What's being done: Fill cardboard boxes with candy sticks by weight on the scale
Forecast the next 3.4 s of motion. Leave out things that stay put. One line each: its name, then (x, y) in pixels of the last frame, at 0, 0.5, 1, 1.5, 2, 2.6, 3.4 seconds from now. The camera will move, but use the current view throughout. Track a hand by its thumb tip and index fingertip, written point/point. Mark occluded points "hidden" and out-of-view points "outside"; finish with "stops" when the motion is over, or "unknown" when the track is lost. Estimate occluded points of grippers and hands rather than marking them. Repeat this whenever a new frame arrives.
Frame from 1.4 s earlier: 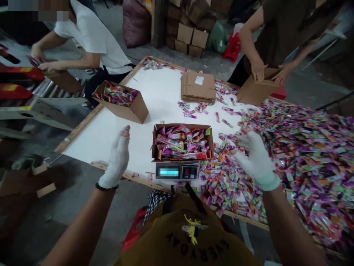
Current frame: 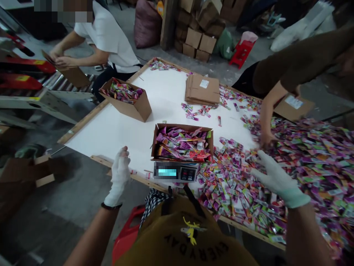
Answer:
left hand: (125, 151)/(127, 147) (133, 152)/(134, 147) (137, 150)/(138, 146) (142, 144)/(143, 141) (142, 147)/(142, 144) (146, 144)/(147, 136) (208, 152)/(213, 145)
right hand: (249, 165)/(252, 152) (187, 149)/(187, 143) unknown

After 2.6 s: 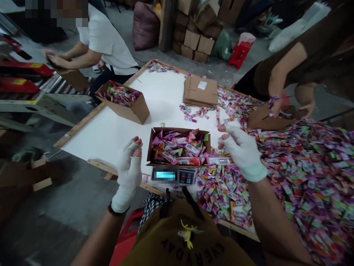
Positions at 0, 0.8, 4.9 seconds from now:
left hand: (140, 150)/(141, 141) (203, 158)/(208, 151) (168, 132)/(172, 126)
right hand: (219, 134)/(217, 129) (209, 125)/(203, 122) (171, 141)/(168, 135)

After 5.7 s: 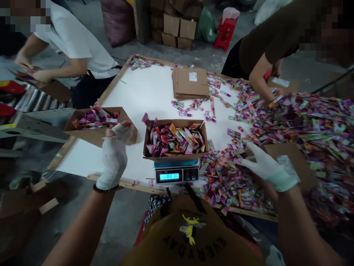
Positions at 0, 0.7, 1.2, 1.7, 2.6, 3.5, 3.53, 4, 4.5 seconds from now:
open cardboard box of candy sticks: (175, 140) (175, 140) (175, 140) (175, 140) (175, 140) (175, 140) (175, 140) (176, 142) (112, 159)
left hand: (108, 129)/(127, 126) (109, 149)/(121, 146) (123, 141)/(128, 137) unknown

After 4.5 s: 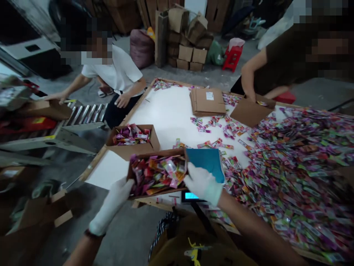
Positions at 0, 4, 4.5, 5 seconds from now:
open cardboard box of candy sticks: (158, 174) hidden (138, 125) (138, 125)
handful of candy sticks: hidden (215, 154) (267, 150) hidden
right hand: (187, 174)/(188, 171) (216, 157)/(211, 150) (276, 148)/(273, 141) (312, 184)/(306, 178)

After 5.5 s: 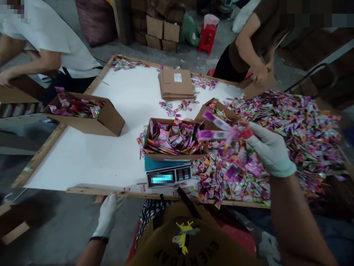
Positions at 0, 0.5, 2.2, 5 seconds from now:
open cardboard box of candy sticks: (218, 115) (218, 115) (218, 115) (219, 144)
right hand: (243, 136)/(240, 126) (251, 146)/(249, 142) (239, 153)/(235, 149) (226, 163)/(222, 160)

